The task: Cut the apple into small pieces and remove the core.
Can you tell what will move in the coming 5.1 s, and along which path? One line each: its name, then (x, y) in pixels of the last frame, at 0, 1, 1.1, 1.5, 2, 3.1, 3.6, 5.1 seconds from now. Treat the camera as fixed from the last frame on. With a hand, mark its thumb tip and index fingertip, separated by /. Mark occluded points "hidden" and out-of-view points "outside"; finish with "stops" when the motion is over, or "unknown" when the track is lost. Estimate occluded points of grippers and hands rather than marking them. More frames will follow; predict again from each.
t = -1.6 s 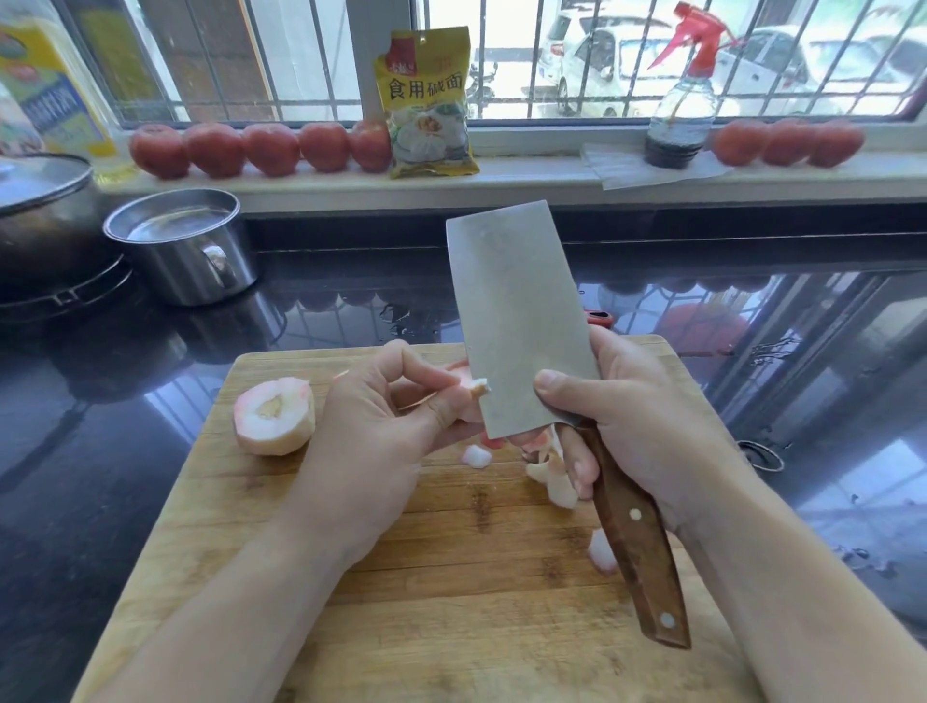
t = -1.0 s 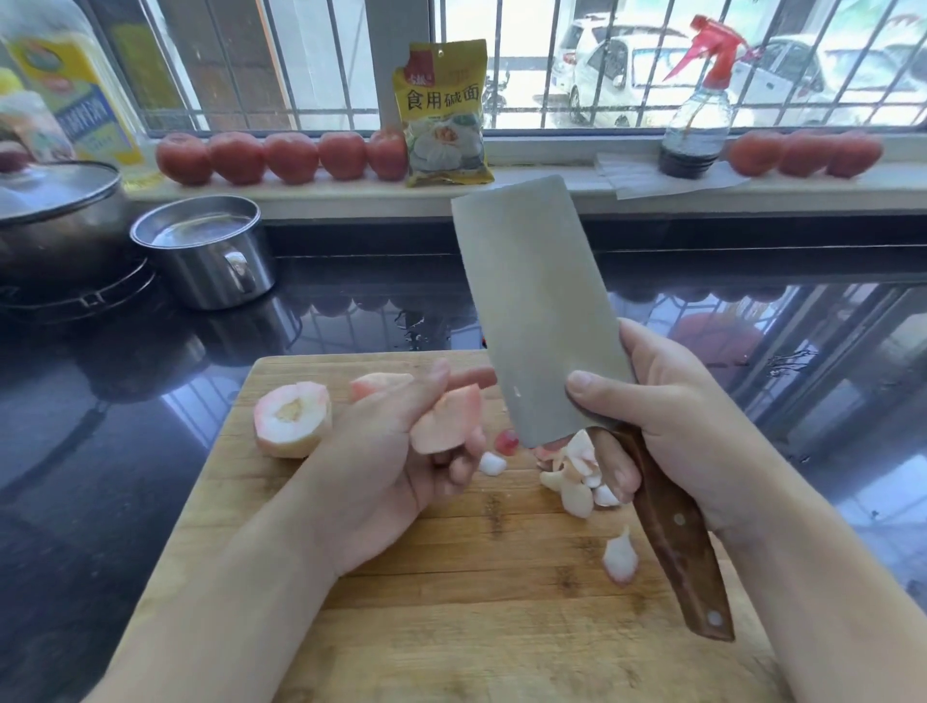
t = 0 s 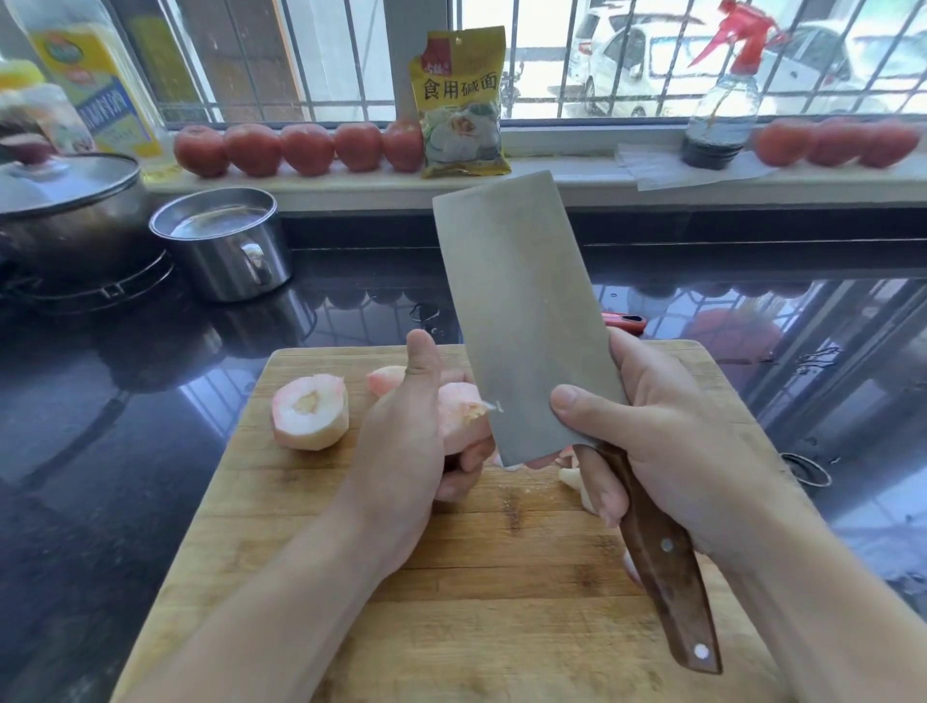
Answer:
cleaver with wooden handle: (550, 384) (551, 396) (554, 399) (620, 368) (633, 359) (618, 374) (600, 387) (414, 597)
peeled pink apple wedge: (462, 416) (468, 411) (472, 407) (450, 398) (480, 397) (375, 323) (330, 380) (330, 380)
large peeled apple piece with core hollow: (310, 412) (310, 412) (310, 412) (310, 412) (310, 412) (310, 412) (310, 412) (351, 548)
left hand: (427, 325)/(510, 418) (444, 326)/(510, 442) (447, 334)/(507, 445) (425, 334)/(494, 369) (504, 399)/(532, 378) (392, 332)/(401, 329) (328, 338)/(331, 353) (395, 568)/(345, 533)
right hand: (559, 387)/(536, 357) (540, 394)/(520, 376) (541, 395)/(521, 381) (602, 356)/(583, 339) (618, 349)/(606, 334) (623, 372)/(607, 350) (604, 379)/(582, 348) (463, 613)/(468, 657)

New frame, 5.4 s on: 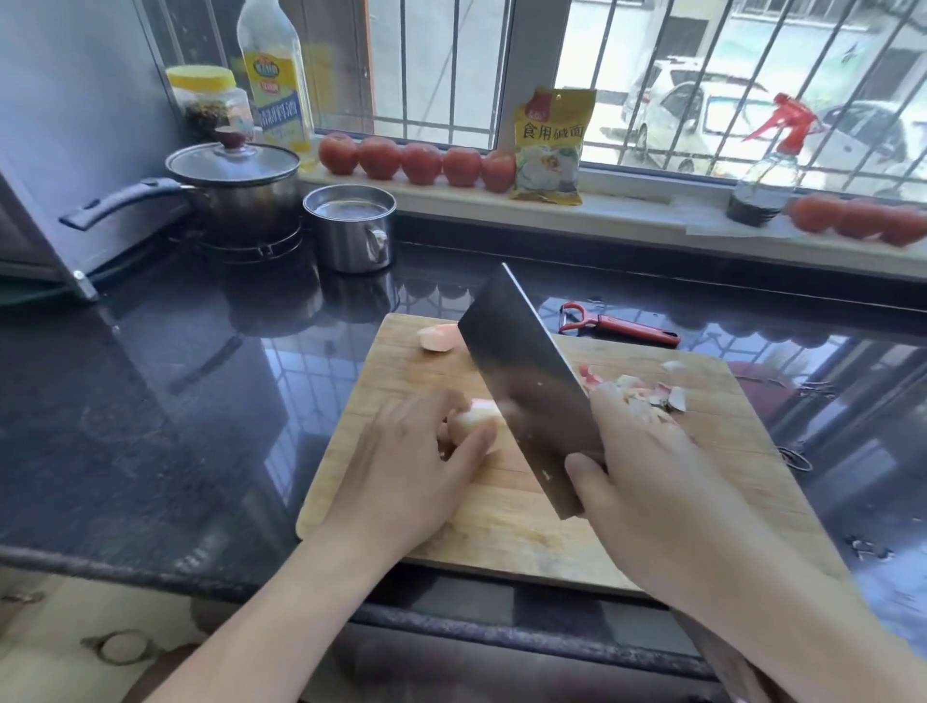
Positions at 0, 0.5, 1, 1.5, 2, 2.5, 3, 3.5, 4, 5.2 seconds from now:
cleaver with wooden handle: (550, 428) (594, 402) (587, 414) (539, 430) (531, 436) (507, 430) (526, 415) (520, 427) (515, 425) (487, 393)
large peeled apple piece with core hollow: (474, 426) (491, 406) (466, 438) (468, 443) (472, 450) (470, 448) (486, 431) (486, 431) (486, 431) (478, 448)
left hand: (488, 424)/(475, 413) (503, 432)/(497, 387) (476, 444)/(460, 405) (472, 462)/(455, 427) (455, 455)/(463, 437) (460, 452)/(458, 443) (555, 290)/(493, 340) (543, 318)/(498, 364) (490, 332)/(495, 357) (500, 460)/(479, 429)
right hand: (576, 444)/(594, 453) (602, 413)/(598, 407) (607, 412)/(599, 411) (562, 439)/(582, 444) (565, 451)/(578, 454) (555, 466)/(536, 431) (548, 425)/(549, 410) (553, 443)/(551, 426) (543, 456)/(542, 435) (528, 459)/(512, 413)

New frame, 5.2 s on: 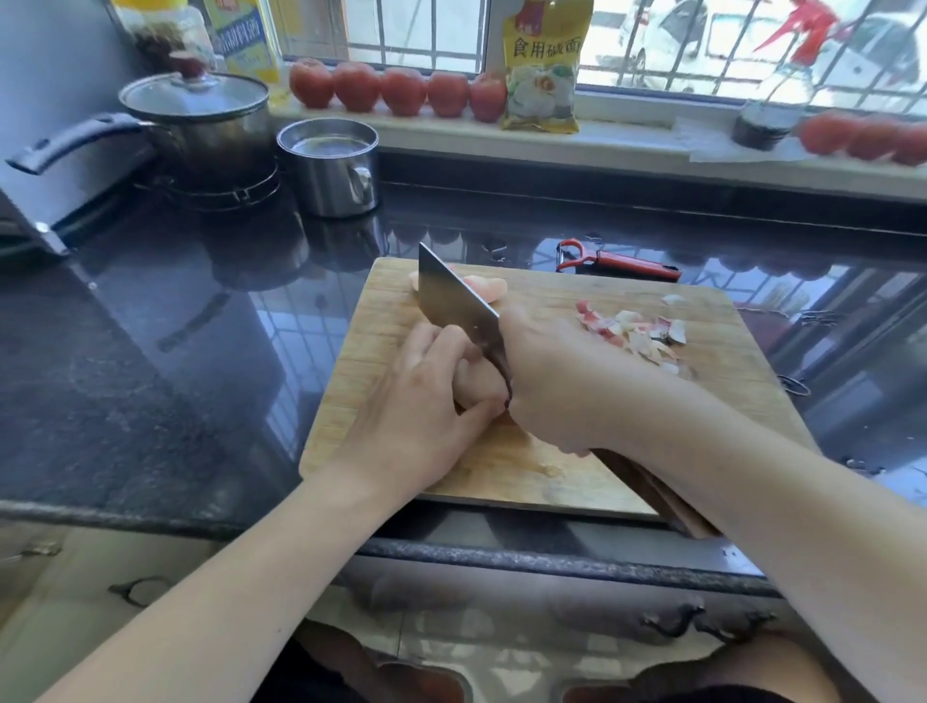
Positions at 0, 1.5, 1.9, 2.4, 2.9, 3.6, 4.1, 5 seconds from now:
cleaver with wooden handle: (485, 330) (637, 326) (706, 333) (845, 387) (784, 380) (564, 431) (644, 406) (791, 366)
large peeled apple piece with core hollow: (478, 383) (426, 377) (397, 370) stops
peeled apple quarter with brown core: hidden (501, 367) (501, 367) (501, 367) (501, 367) (380, 237) (446, 298) (598, 343)
left hand: (500, 398)/(478, 367) (430, 393)/(448, 324) (577, 421)/(668, 339) (660, 316)/(678, 295) (590, 339)/(598, 285) (362, 197)/(382, 223) (415, 256)/(452, 276) (624, 383)/(601, 322)
right hand: (528, 395)/(511, 350) (627, 323)/(610, 297) (697, 333)/(682, 317) (839, 377)/(815, 358) (775, 377)/(757, 352) (588, 429)/(574, 418) (687, 415)/(671, 407) (791, 360)/(778, 335)

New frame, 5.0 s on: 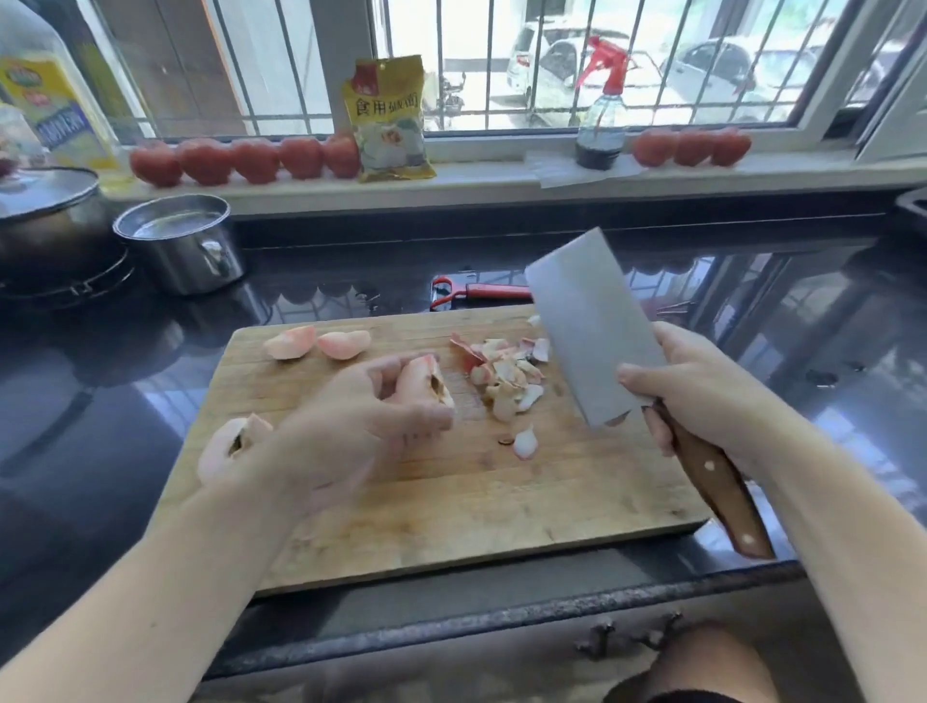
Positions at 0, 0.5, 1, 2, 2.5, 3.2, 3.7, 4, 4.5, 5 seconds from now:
cleaver with wooden handle: (623, 370) (573, 326) (558, 331) (566, 332) (564, 329) (564, 335) (563, 333) (558, 340) (565, 280) (544, 317)
peeled apple quarter with brown core: (424, 388) (464, 325) (473, 320) (487, 314) (486, 312) (488, 311) (496, 317) (486, 313) (468, 317) (463, 330)
left hand: (453, 424)/(444, 362) (476, 347)/(474, 308) (491, 344)/(468, 307) (494, 349)/(481, 291) (492, 343)/(476, 295) (491, 339)/(476, 295) (499, 343)/(488, 299) (485, 326)/(477, 300) (460, 308)/(468, 306) (468, 337)/(460, 298)
right hand: (621, 365)/(607, 343) (573, 316)/(554, 304) (557, 325)/(547, 307) (565, 323)/(551, 304) (564, 323)/(551, 306) (562, 326)/(547, 309) (561, 323)/(546, 307) (553, 327)/(540, 315) (568, 272)/(553, 254) (547, 308)/(532, 297)

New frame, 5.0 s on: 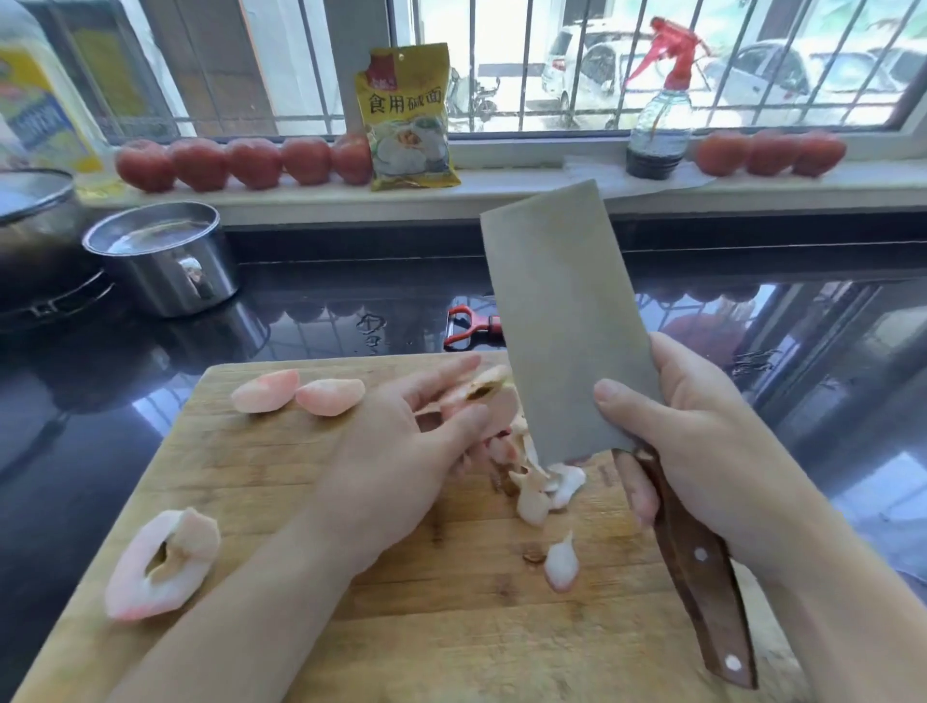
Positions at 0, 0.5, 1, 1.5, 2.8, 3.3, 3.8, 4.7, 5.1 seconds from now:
cleaver with wooden handle: (597, 388) (598, 396) (600, 400) (603, 399) (595, 403) (622, 392) (605, 397) (622, 393) (619, 391)
peeled apple quarter with brown core: (481, 400) (481, 391) (484, 378) (492, 382) (491, 381) (458, 370) (485, 405) (435, 389) hidden
left hand: (488, 406)/(480, 350) (480, 396)/(472, 368) (496, 402)/(477, 377) (491, 408)/(479, 375) (487, 396)/(474, 383) (446, 378)/(454, 351) (502, 416)/(492, 376) (429, 391)/(455, 358) (525, 516)/(498, 477)
right hand: (600, 376)/(580, 360) (601, 381)/(583, 364) (601, 382)/(582, 365) (604, 375)/(584, 359) (593, 382)/(572, 367) (620, 365)/(601, 350) (605, 376)/(585, 362) (618, 368)/(604, 354) (615, 374)/(604, 358)

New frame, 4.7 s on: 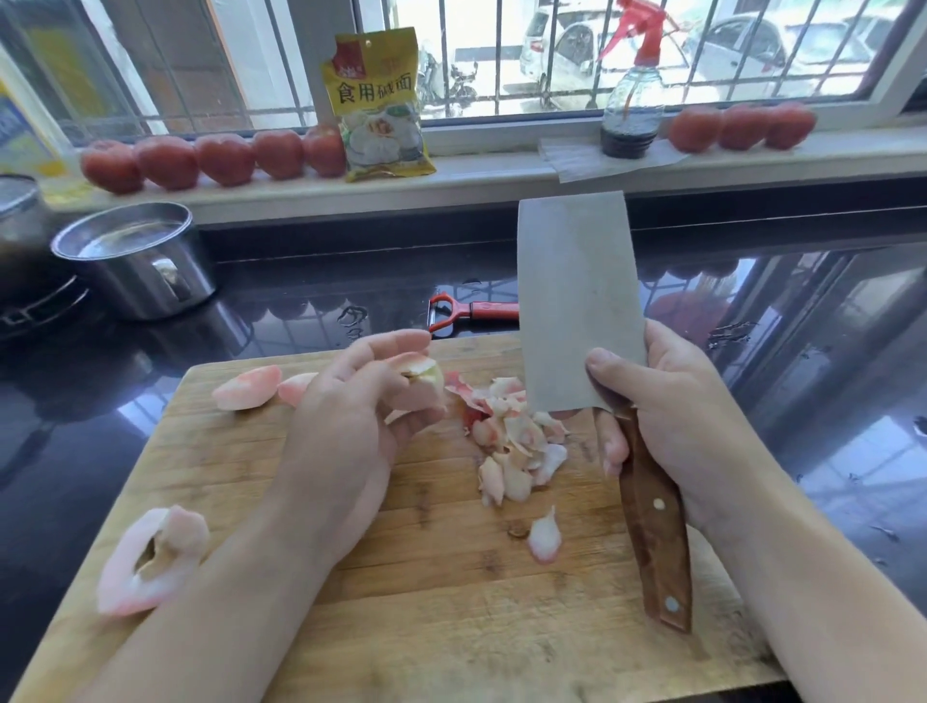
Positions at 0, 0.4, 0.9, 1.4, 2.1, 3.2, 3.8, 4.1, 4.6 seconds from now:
cleaver with wooden handle: (597, 370) (594, 368) (590, 374) (568, 376) (498, 487) (450, 528) (550, 446) (563, 445) (565, 441)
peeled apple quarter with brown core: (414, 375) hidden hidden hidden (315, 577) (314, 574) hidden hidden hidden
small pale apple sliver: hidden hidden hidden (410, 510) (409, 531) (411, 528) (395, 540) (394, 527) (385, 525)
left hand: (409, 378)/(433, 344) (508, 495)/(480, 459) (442, 457)/(448, 438) (405, 486)/(402, 481) (375, 523)/(385, 557) (388, 524)/(392, 541) (397, 534)/(376, 528) (383, 527)/(369, 529) (372, 509)/(365, 525)
right hand: (592, 345)/(578, 332) (589, 352)/(578, 336) (587, 359)/(573, 338) (570, 371)/(555, 353) (511, 478)/(511, 480) (484, 534)/(483, 515) (572, 434)/(544, 413) (578, 430)/(543, 397) (582, 433)/(547, 392)

